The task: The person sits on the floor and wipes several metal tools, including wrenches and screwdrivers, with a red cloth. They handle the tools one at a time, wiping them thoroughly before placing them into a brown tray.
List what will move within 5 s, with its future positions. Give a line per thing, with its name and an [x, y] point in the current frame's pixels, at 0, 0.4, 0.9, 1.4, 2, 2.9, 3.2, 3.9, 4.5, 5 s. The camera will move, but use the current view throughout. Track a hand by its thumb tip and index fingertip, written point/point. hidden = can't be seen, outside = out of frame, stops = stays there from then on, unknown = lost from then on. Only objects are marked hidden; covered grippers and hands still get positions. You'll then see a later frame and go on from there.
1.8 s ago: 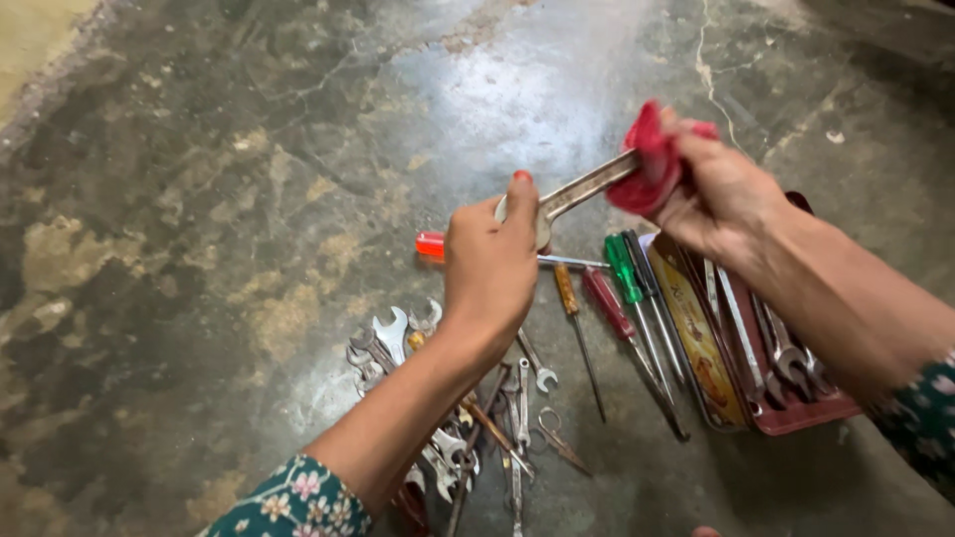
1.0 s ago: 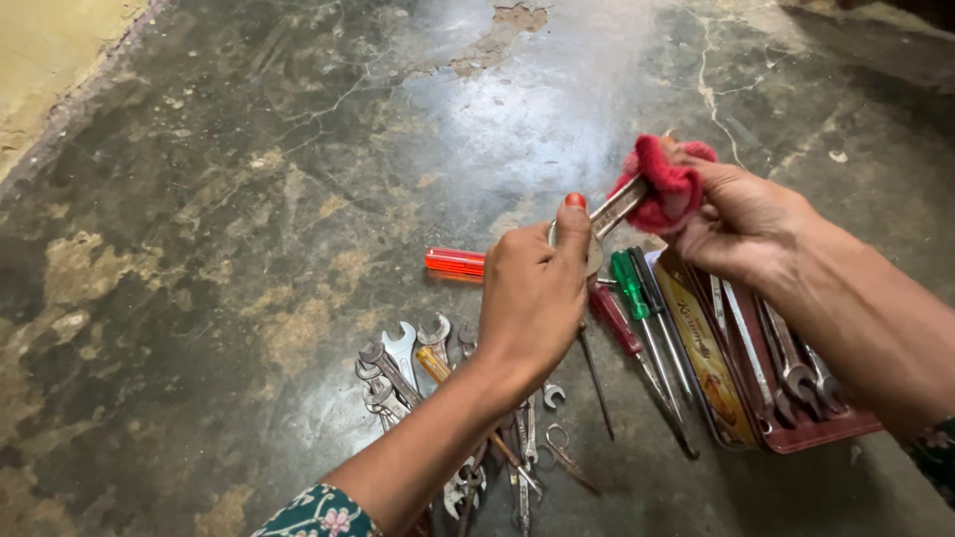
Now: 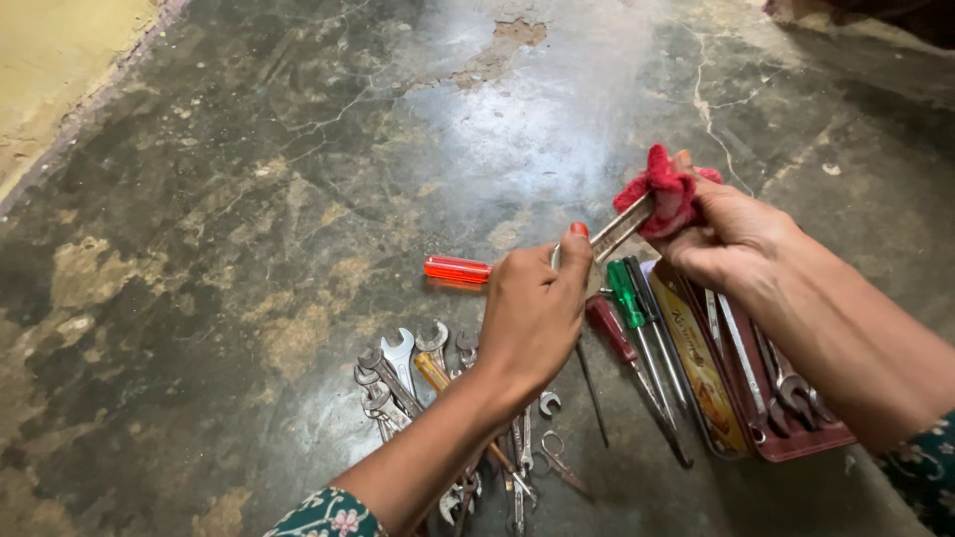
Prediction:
large silver open-ended wrench: [622, 228] [563, 244] [512, 220] [591, 235] [627, 245] [598, 257] [599, 239] [581, 212] [575, 228] [559, 222]
red cloth: [664, 195] [657, 271] [588, 303] [648, 193] [687, 204] [684, 227] [682, 196] [575, 245] [617, 186] [557, 248]
left hand: [580, 225]/[568, 303] [483, 202]/[477, 266] [532, 232]/[558, 233] [571, 253]/[580, 287] [595, 266]/[580, 307] [574, 266]/[568, 312] [567, 243]/[570, 281] [534, 187]/[521, 278] [554, 211]/[538, 304] [528, 179]/[513, 262]
right hand: [684, 167]/[695, 171] [664, 242]/[644, 251] [595, 275]/[577, 281] [682, 177]/[639, 174] [676, 152]/[674, 200] [649, 226]/[646, 242] [665, 147]/[666, 194] [580, 219]/[566, 211] [626, 162]/[623, 167] [549, 225]/[531, 220]

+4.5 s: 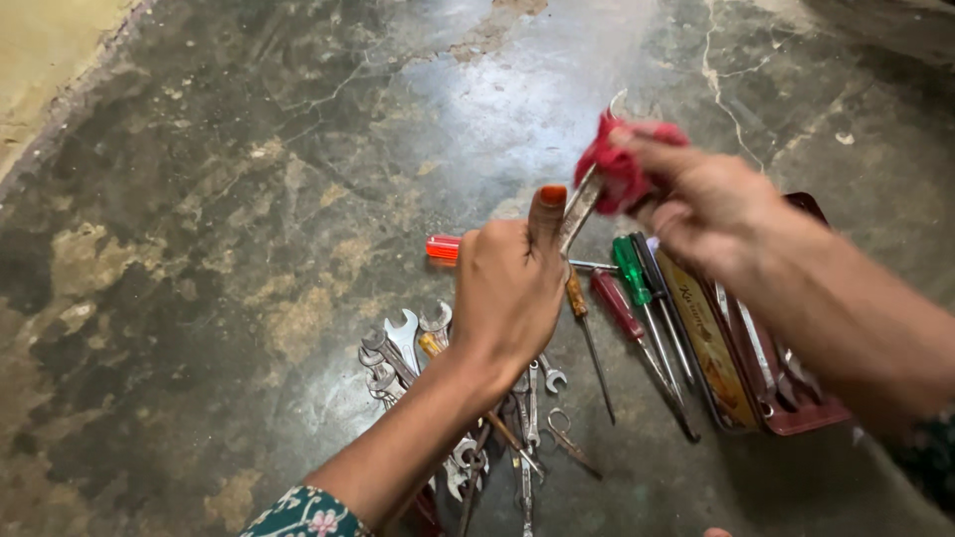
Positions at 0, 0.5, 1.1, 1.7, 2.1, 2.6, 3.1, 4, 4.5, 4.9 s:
large silver open-ended wrench: [579, 206] [561, 201] [548, 194] [559, 208] [572, 219] [555, 216] [518, 184] [572, 190] [572, 231] [588, 203]
red cloth: [622, 163] [559, 228] [554, 203] [591, 162] [628, 166] [629, 171] [589, 173] [596, 191] [589, 229] [584, 230]
left hand: [556, 188]/[540, 287] [529, 155]/[514, 244] [507, 155]/[516, 236] [546, 180]/[540, 262] [542, 219]/[521, 294] [506, 199]/[492, 276] [468, 168]/[494, 253] [522, 191]/[541, 222] [532, 232]/[548, 254] [523, 201]/[539, 225]
right hand: [632, 137]/[629, 142] [551, 204]/[532, 200] [554, 183]/[550, 183] [597, 144]/[597, 136] [621, 137]/[614, 152] [611, 121]/[610, 171] [608, 158]/[617, 137] [595, 187]/[576, 176] [587, 219]/[579, 210] [598, 219]/[566, 207]

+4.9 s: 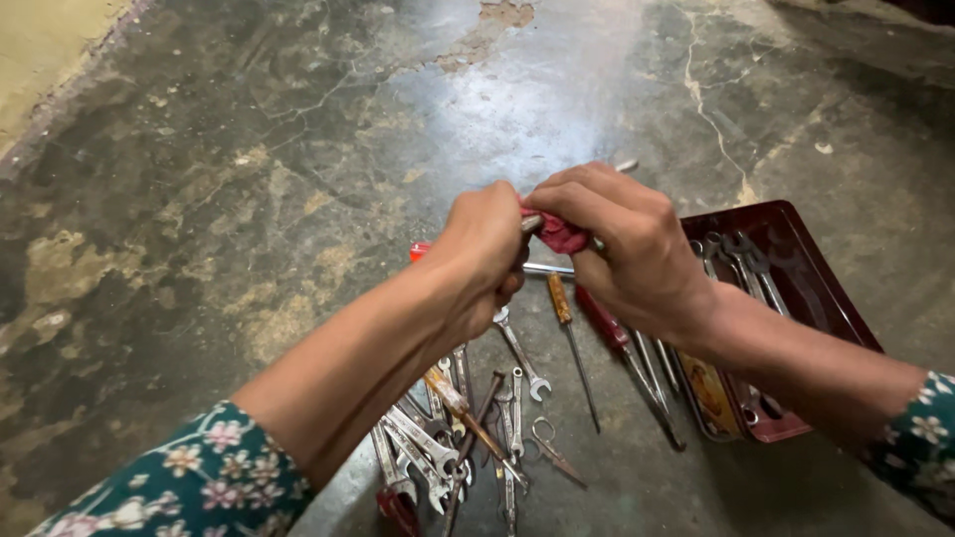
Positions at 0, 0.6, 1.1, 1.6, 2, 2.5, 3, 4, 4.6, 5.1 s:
large silver open-ended wrench: [564, 204] [556, 192] [582, 202] [559, 213] [539, 223] [501, 227] [501, 234] [509, 236] [506, 236] [500, 246]
red cloth: [560, 230] [577, 198] [589, 206] [560, 234] [565, 219] [589, 171] [590, 211] [528, 182] [531, 198] [512, 193]
left hand: [502, 204]/[518, 227] [510, 201]/[519, 222] [535, 196]/[557, 226] [508, 212]/[517, 229] [488, 227]/[494, 267] [458, 210]/[436, 292] [428, 163]/[447, 254] [494, 238]/[492, 256] [501, 248]/[484, 264] [497, 251]/[485, 258]
right hand: [573, 219]/[542, 208] [599, 189]/[562, 179] [601, 196]/[575, 186] [584, 228]/[552, 207] [580, 216]/[560, 203] [587, 166]/[575, 153] [583, 192]/[578, 214] [508, 158]/[527, 129] [520, 176]/[538, 187] [498, 190]/[541, 176]

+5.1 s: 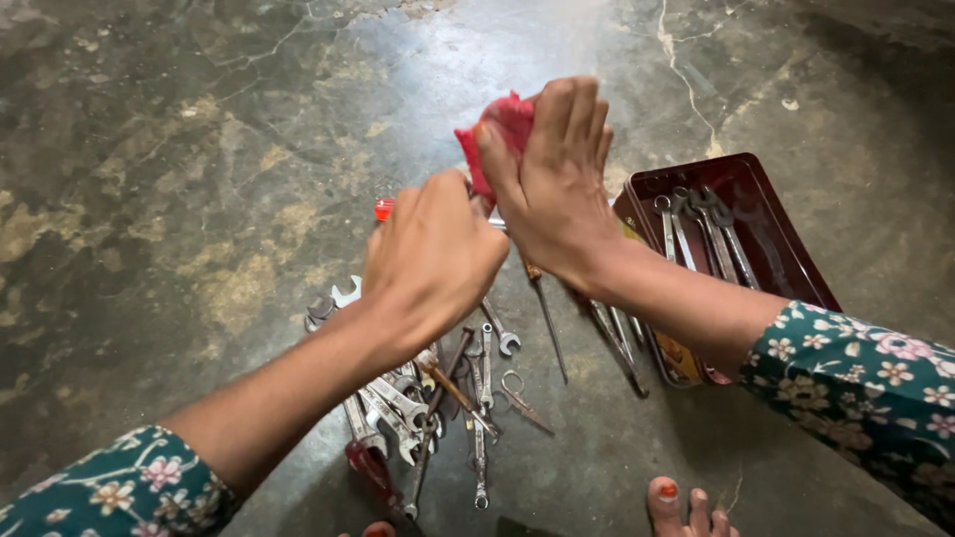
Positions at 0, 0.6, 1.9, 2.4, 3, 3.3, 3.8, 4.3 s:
large silver open-ended wrench: [483, 197] [493, 151] [511, 173] [522, 204] [551, 204] [575, 203] [569, 170] [531, 146]
red cloth: [497, 140] [523, 93] [558, 134] [559, 171] [603, 161] [620, 154] [653, 103] [554, 180]
left hand: [480, 202]/[468, 210] [485, 178]/[470, 176] [479, 201]/[475, 210] [498, 223]/[492, 231] [534, 222]/[515, 236] [552, 223]/[533, 238] [515, 184]/[490, 240] [473, 145]/[495, 212]
right hand: [482, 136]/[529, 122] [509, 61]/[499, 88] [522, 90]/[537, 150] [531, 139]/[567, 197] [583, 126]/[576, 185] [593, 117]/[612, 193] [649, 53]/[637, 120] [569, 119]/[545, 117]

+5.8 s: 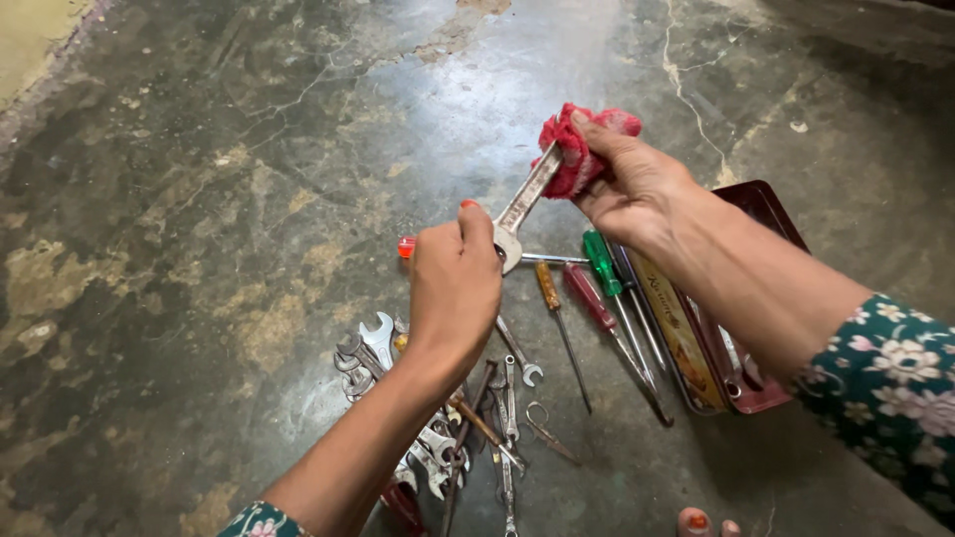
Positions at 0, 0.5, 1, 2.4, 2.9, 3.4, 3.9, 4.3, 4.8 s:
red cloth: [577, 149] [519, 220] [508, 229] [563, 174] [559, 186] [527, 245] [588, 164] [538, 224] [582, 168]
left hand: [473, 197]/[483, 269] [470, 196]/[484, 259] [457, 190]/[468, 246] [460, 195]/[482, 260] [472, 200]/[496, 261] [475, 196]/[492, 259] [479, 193]/[495, 258] [489, 189]/[500, 247] [482, 180]/[499, 251]
right hand: [578, 112]/[575, 114] [533, 196]/[525, 192] [503, 203]/[499, 196] [570, 136]/[562, 142] [574, 156]/[559, 159] [517, 217]/[507, 216] [586, 128]/[581, 127] [538, 193]/[532, 189] [585, 133]/[579, 130]

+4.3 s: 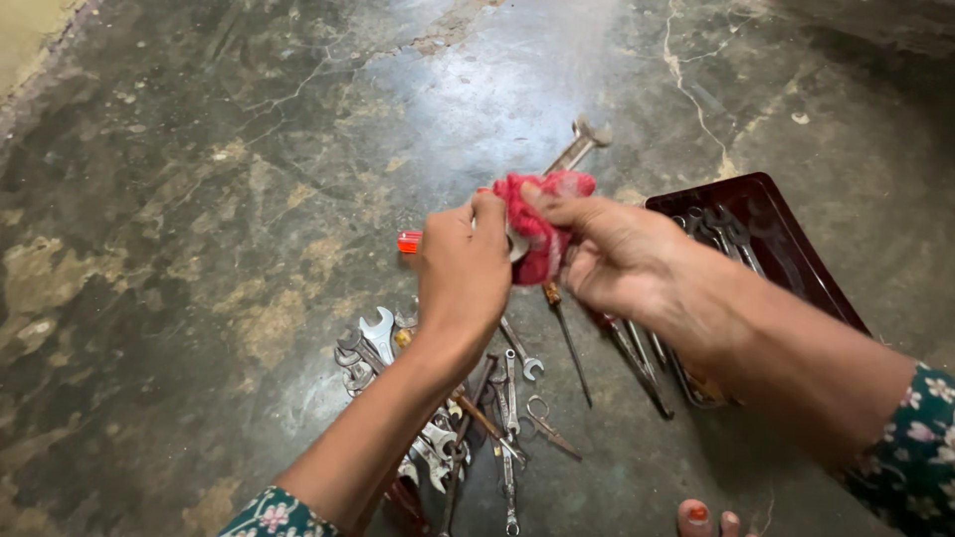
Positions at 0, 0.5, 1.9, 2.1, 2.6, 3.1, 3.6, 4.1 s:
large silver open-ended wrench: [545, 185] [541, 179] [560, 193] [549, 196] [530, 244] [549, 231] [550, 223] [540, 206]
red cloth: [539, 221] [583, 164] [564, 230] [586, 243] [599, 221] [618, 228] [616, 190] [615, 163]
left hand: [489, 185]/[501, 243] [483, 176]/[500, 248] [522, 185]/[519, 238] [554, 185]/[502, 164] [537, 235]/[468, 269] [538, 210]/[485, 250] [524, 207]/[476, 247] [511, 194]/[468, 237]
right hand: [539, 189]/[533, 185] [586, 129]/[580, 126] [551, 206]/[549, 198] [575, 250]/[571, 223] [610, 227]/[584, 206] [622, 252]/[578, 205] [597, 205]/[584, 203] [606, 157]/[593, 184]

